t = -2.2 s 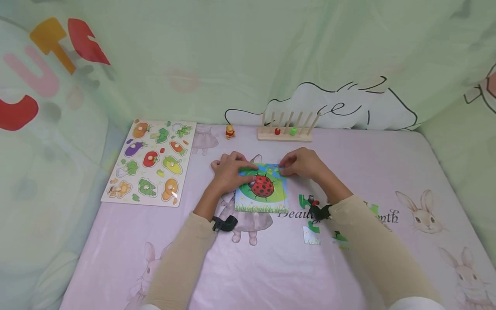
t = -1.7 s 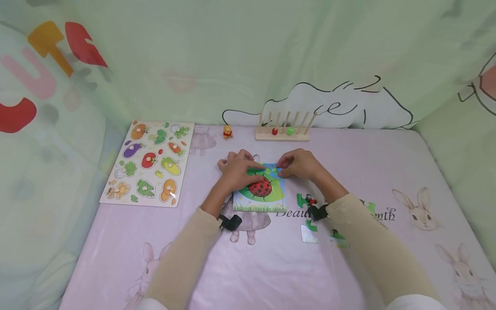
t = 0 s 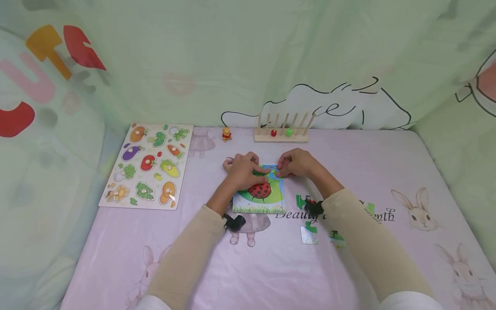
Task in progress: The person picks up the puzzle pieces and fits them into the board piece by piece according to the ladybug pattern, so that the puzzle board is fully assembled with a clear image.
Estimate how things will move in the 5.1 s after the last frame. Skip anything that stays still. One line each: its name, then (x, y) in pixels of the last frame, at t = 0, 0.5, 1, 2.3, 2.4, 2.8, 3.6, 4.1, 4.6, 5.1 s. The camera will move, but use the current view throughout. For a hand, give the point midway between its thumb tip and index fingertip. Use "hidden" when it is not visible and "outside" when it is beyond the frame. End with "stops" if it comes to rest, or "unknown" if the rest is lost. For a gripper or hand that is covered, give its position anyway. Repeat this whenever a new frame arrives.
green ladybug-head puzzle piece: (302, 201) (302, 201) (302, 201) (302, 201) (302, 201) (304, 203) (304, 203) (303, 202) (301, 202) (285, 192)
left hand: (281, 174) (278, 175) (265, 177) (255, 187) stops
right hand: (290, 172) (290, 172) (289, 172) (316, 195) (318, 197) (320, 201) (319, 202) (319, 200) (318, 199) (302, 188)

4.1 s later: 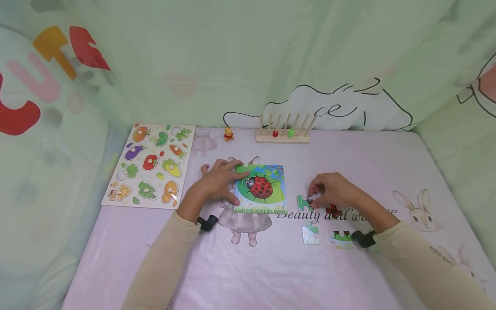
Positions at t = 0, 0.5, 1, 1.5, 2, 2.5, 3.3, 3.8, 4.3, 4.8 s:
green ladybug-head puzzle piece: (305, 202) (302, 202) (287, 192) (267, 185) (253, 184) (246, 186) stops
right hand: (321, 201) (319, 199) (303, 188) (284, 180) (271, 180) (265, 181) (265, 183) (264, 181) stops

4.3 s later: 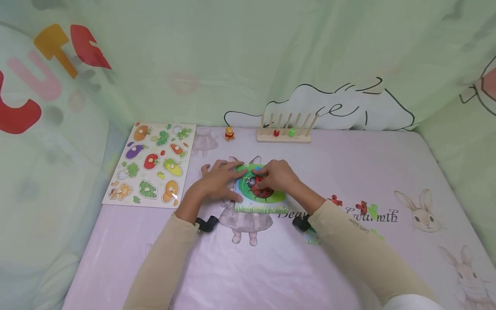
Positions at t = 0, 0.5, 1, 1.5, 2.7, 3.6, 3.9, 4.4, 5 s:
right hand: (265, 178) (265, 178) (265, 179) (267, 179) (338, 196) (345, 204) (345, 203) (346, 202) (344, 196)

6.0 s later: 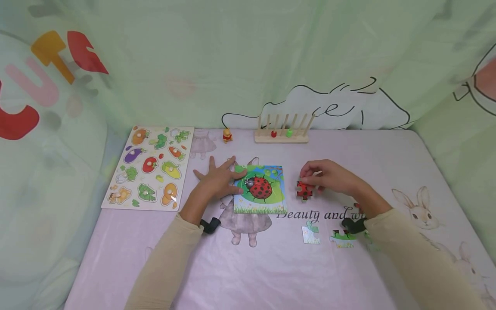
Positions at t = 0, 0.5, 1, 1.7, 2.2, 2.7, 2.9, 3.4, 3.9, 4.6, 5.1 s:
red spotted puzzle piece: (305, 189) (291, 186) (280, 184) (264, 184) (260, 185) stops
right hand: (312, 181) (299, 177) (290, 177) (277, 179) (274, 180) (275, 181) (276, 182) (274, 176) (274, 183) stops

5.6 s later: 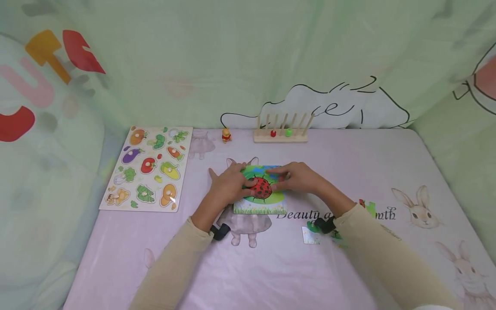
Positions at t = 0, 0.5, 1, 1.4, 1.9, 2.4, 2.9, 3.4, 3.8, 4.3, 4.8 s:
red and green puzzle piece: (367, 207) (367, 207) (367, 207) (367, 207) (367, 207) (365, 208) (365, 207) (364, 205) (355, 203) (335, 195) (310, 190)
right hand: (281, 179) (308, 177) (339, 182) (358, 195) (368, 202) (370, 205) (370, 205) (370, 202) (361, 196) (341, 190) (319, 185)

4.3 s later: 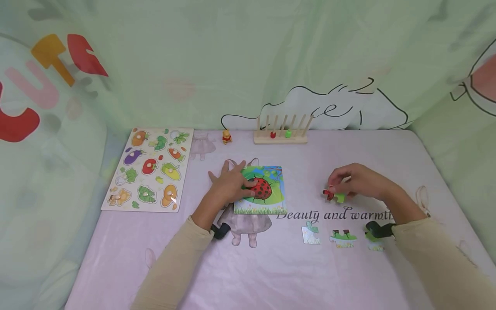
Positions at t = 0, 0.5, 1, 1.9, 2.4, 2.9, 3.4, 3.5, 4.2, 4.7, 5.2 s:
red and green puzzle piece: (334, 195) (309, 189) (288, 190) (274, 187) stops
right hand: (340, 190) (318, 185) (302, 185) (291, 182) (290, 182) (289, 184) (287, 178) stops

